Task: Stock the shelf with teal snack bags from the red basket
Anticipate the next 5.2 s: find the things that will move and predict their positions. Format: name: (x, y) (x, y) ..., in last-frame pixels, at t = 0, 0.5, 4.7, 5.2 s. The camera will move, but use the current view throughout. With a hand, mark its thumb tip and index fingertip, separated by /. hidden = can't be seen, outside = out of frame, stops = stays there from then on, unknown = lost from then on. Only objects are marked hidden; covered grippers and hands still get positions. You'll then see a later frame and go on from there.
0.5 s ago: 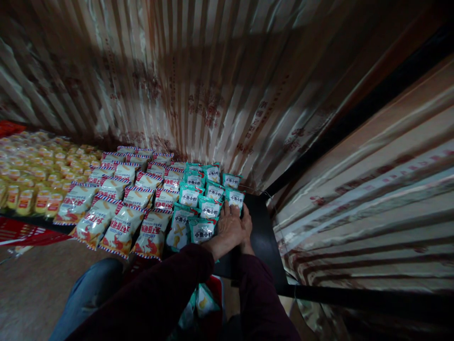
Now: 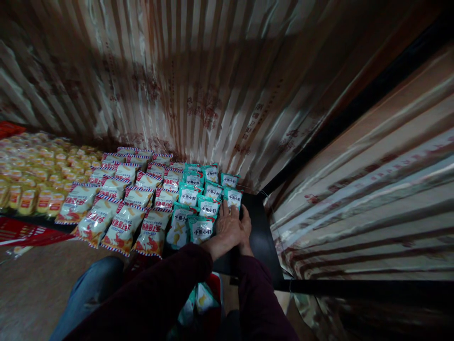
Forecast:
teal snack bag: hidden hidden (168, 294) (168, 304)
left hand: (238, 220)/(234, 206) (242, 243)/(241, 227) (151, 298)/(152, 296) (152, 308)/(151, 305)

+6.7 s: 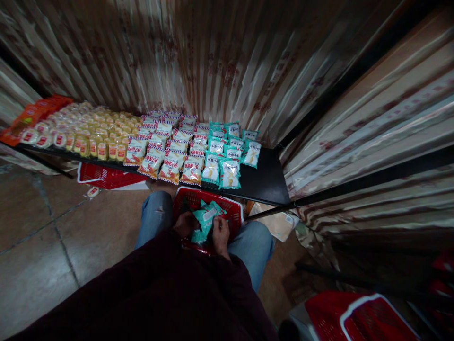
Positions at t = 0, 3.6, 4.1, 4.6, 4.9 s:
teal snack bag: (207, 217) (204, 224) (217, 218) (229, 213) (240, 208)
right hand: (217, 219)/(215, 218) (214, 222)/(214, 219) (230, 223)/(220, 222) (241, 221)/(236, 216) (252, 215)/(250, 211)

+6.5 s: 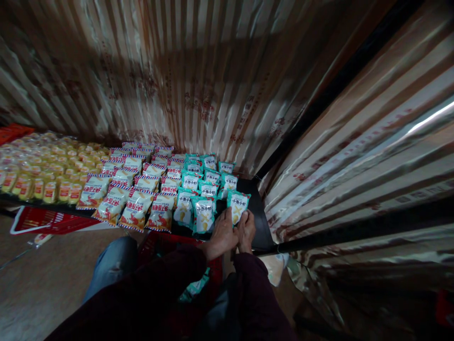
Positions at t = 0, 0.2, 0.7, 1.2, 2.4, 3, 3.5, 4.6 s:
teal snack bag: (238, 207) (236, 203) (232, 200) (233, 199) (237, 200) (231, 207) stops
left hand: (235, 230)/(233, 208) (234, 225)/(231, 204) (234, 218)/(226, 201) (234, 209)/(222, 189) (238, 204)/(228, 185) (207, 177)/(212, 173) (204, 179)/(207, 175) (204, 165)/(205, 159)
right hand: (246, 213)/(244, 210) (245, 207)/(243, 205) (240, 205)/(239, 202) (245, 194)/(243, 192) (247, 182)/(241, 181) unknown

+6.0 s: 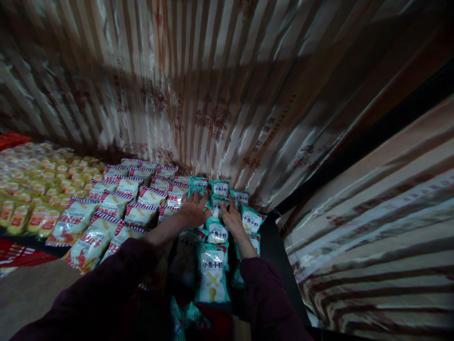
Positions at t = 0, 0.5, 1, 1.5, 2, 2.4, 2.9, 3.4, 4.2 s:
left hand: (210, 210)/(206, 194) (202, 206)/(198, 194) (215, 293)/(215, 253) (217, 289)/(227, 260) (216, 276)/(224, 250) (219, 278)/(220, 253) (194, 260)/(196, 239) (192, 255)/(193, 237) (195, 266)/(195, 246)
right hand: (223, 202)/(227, 196) (224, 204)/(227, 194) (238, 222)/(235, 214) (234, 225)/(229, 219) (236, 228)/(234, 218) (222, 276)/(222, 254) (206, 271)/(223, 253) (205, 266)/(223, 249) (205, 264)/(226, 248)

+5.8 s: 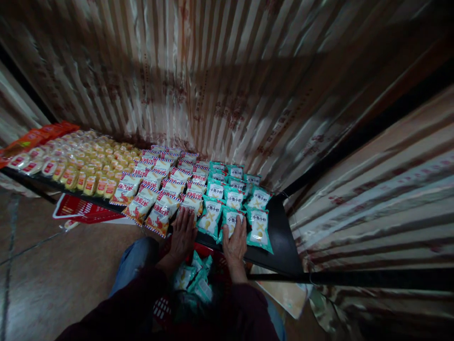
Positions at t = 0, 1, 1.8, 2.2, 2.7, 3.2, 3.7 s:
left hand: (194, 228)/(194, 213) (206, 232)/(207, 219) (247, 262)/(260, 247) (261, 257)/(268, 233) (261, 246)/(264, 224) (260, 244)/(265, 225) (259, 242)/(260, 220)
right hand: (226, 226)/(238, 216) (229, 230)/(241, 218) (265, 232)/(274, 223) (274, 213)/(275, 209) (266, 204)/(270, 198) (264, 203)/(270, 193) (260, 202)/(264, 194)

